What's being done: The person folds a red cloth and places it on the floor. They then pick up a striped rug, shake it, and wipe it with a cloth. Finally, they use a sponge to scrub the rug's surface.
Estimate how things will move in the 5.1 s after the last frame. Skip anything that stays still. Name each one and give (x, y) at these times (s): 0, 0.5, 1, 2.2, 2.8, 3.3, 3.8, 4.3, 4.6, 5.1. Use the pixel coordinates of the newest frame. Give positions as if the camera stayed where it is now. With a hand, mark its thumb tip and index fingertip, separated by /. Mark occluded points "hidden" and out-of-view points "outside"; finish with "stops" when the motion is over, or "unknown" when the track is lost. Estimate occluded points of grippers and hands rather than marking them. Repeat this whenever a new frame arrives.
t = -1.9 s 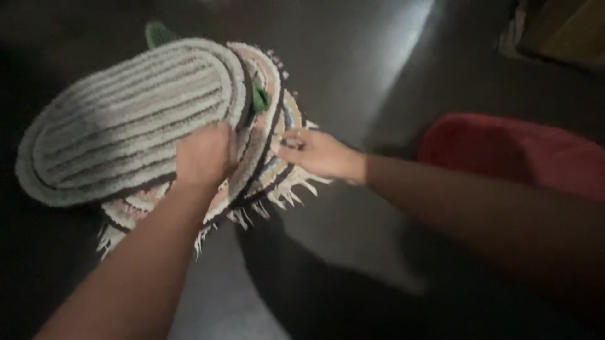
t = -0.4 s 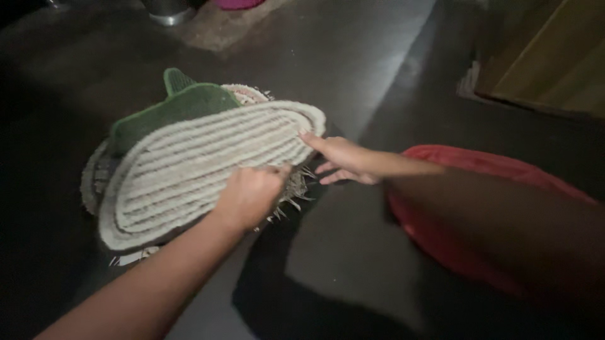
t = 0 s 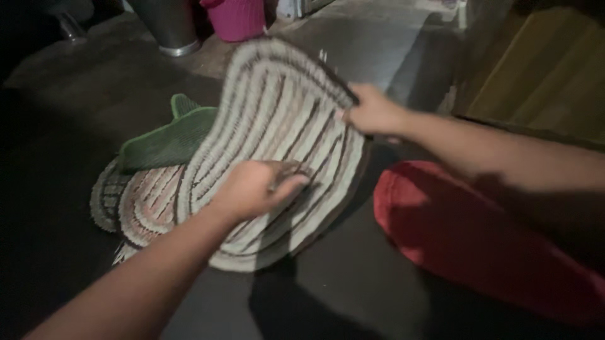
grey striped oval rug: (274, 156) (314, 175) (319, 156) (286, 224) (277, 246) (276, 253) (263, 215) (211, 98) (289, 222) (274, 218)
left hand: (296, 183)/(293, 166) (197, 147)/(188, 147) (212, 146)/(215, 176) (196, 185)/(189, 172) (191, 202)/(184, 194) (196, 218)/(197, 203) (186, 186)/(210, 160) (149, 100)/(145, 75) (171, 151)/(183, 157) (192, 200)/(198, 183)
right hand: (338, 112)/(332, 101) (357, 236)/(316, 241) (349, 228)/(309, 225) (264, 203)/(285, 165) (244, 275)/(259, 236) (244, 267)/(259, 232) (288, 181)/(304, 107) (299, 135)/(279, 116) (250, 267)/(242, 239) (258, 182)/(299, 144)

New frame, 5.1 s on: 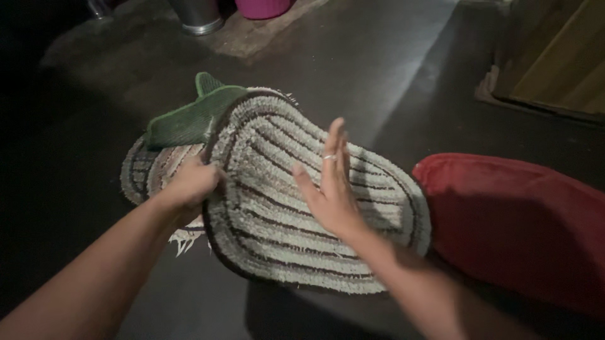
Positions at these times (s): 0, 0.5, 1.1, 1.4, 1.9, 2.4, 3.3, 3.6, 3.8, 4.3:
grey striped oval rug: (307, 203) (310, 207) (306, 226) (307, 227) (307, 227) (303, 221) (400, 150) (362, 117) (381, 105) (388, 96)
left hand: (223, 182)/(228, 164) (223, 180)/(230, 164) (214, 188)/(213, 178) (209, 194)/(207, 185) (203, 196)/(198, 188) (206, 181)/(202, 170) (246, 139)/(182, 35) (249, 161)/(228, 42) (259, 143)/(227, 44) (250, 98)/(255, 65)
right hand: (294, 166)/(339, 123) (303, 133)/(349, 99) (268, 173)/(296, 136) (263, 229)/(271, 193) (281, 221)/(292, 191) (306, 224)/(315, 193) (403, 101)/(403, 107) (394, 54)/(389, 44) (399, 82)/(375, 67) (445, 83)/(404, 58)

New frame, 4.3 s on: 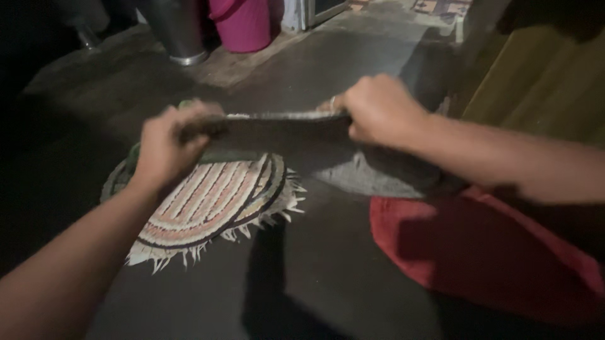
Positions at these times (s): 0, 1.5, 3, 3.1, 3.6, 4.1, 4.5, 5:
grey striped oval rug: (317, 142) (301, 223) (282, 232) (280, 229) (280, 242) (283, 211) (262, 194) (255, 206)
left hand: (205, 141)/(210, 116) (219, 192)/(224, 175) (212, 201)/(224, 192) (209, 202)/(222, 190) (215, 224)/(231, 201) (207, 201)/(209, 200) (203, 175)/(195, 178) (206, 146)/(209, 140)
right hand: (358, 133)/(327, 114) (308, 124)/(330, 68) (335, 275)/(310, 266) (343, 261)/(322, 247) (222, 206)/(206, 183) (248, 135)/(236, 125) (269, 143)/(259, 135) (245, 167)/(186, 151)

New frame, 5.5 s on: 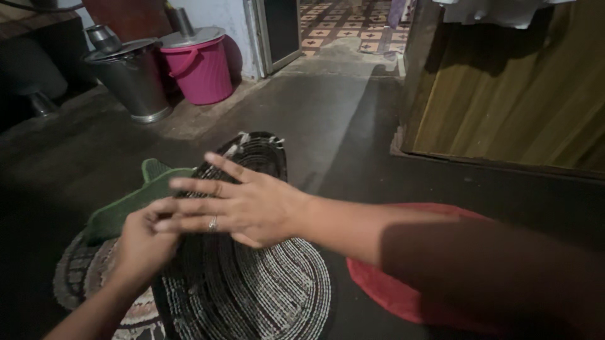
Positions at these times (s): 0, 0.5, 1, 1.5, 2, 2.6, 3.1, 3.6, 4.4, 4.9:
grey striped oval rug: (241, 257) (248, 198) (219, 168) (210, 179) (204, 190) (240, 239) (230, 228) (293, 276) (304, 272) (296, 272)
left hand: (179, 213)/(188, 207) (145, 173)/(153, 171) (138, 142)/(153, 133) (124, 166)/(138, 156) (83, 160)/(99, 146) (136, 238)/(100, 225) (248, 193)/(192, 139) (276, 206)/(271, 212) (276, 209)/(275, 203) (269, 202)/(260, 200)
right hand: (247, 203)/(196, 168) (303, 210)/(345, 158) (304, 247)/(342, 219) (324, 212)/(346, 213) (327, 224)/(327, 227) (311, 183)/(308, 164) (322, 165)/(312, 147) (329, 253)/(349, 208) (295, 253)/(306, 209) outside/(507, 309)

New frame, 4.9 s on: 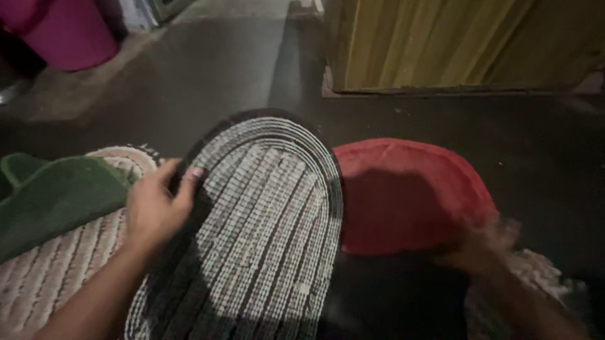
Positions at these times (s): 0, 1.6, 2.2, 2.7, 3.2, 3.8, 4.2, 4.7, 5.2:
grey striped oval rug: (246, 241) (189, 208) (178, 219) (172, 225) (189, 221) (182, 220) (182, 221) (182, 226) (182, 218)
beige patterned cloth: (529, 293) (233, 30) (212, 16) (285, 91) (336, 233) (220, 240) outside outside (281, 150)
left hand: (196, 171)/(185, 171) (83, 167)/(74, 150) (83, 168)/(52, 148) (65, 198)/(41, 177) (86, 192)/(71, 166) (73, 197)/(65, 177) (71, 198)/(63, 176) (67, 197)/(60, 174) (57, 200)/(45, 184)
right hand: (432, 260)/(450, 223) (292, 42)/(284, 19) (265, 46)/(265, 40) (261, 69)/(261, 53) (321, 207)/(309, 196) (273, 227)/(263, 221) (249, 94)/(263, 66) (294, 50)/(312, 19) (275, 122)/(264, 102)

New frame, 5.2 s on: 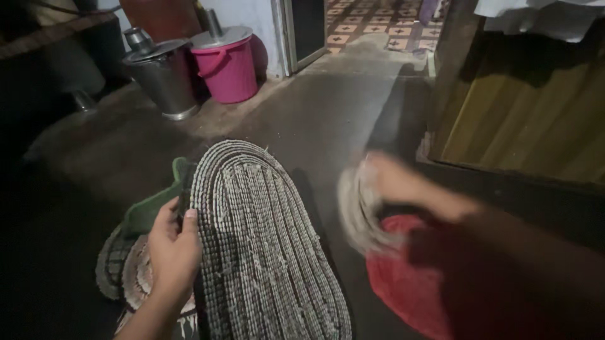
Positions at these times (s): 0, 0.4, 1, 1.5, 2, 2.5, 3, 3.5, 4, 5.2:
grey striped oval rug: (265, 247) (239, 227) (228, 236) (229, 235) (231, 243) (228, 239) (221, 242) (231, 245) (233, 245) (233, 228)
beige patterned cloth: (361, 215) (300, 274) (343, 151) (452, 44) (367, 105) (398, 241) (368, 299) (373, 150) (439, 58) (284, 225)
left hand: (191, 212)/(186, 197) (173, 209)/(162, 195) (156, 214)/(142, 202) (151, 215)/(137, 202) (155, 214)/(140, 202) (158, 212)/(144, 200) (159, 209)/(146, 195) (168, 209)/(154, 194) (165, 207)/(149, 195) (184, 190)/(152, 181)
right hand: (356, 181)/(350, 162) (334, 268)/(324, 261) (342, 236)/(327, 225) (413, 109)/(416, 91) (418, 112)/(427, 101) (373, 177)/(365, 162) (343, 243)/(331, 234) (346, 199)/(341, 187) (409, 120)/(413, 108) (276, 251)/(267, 203)

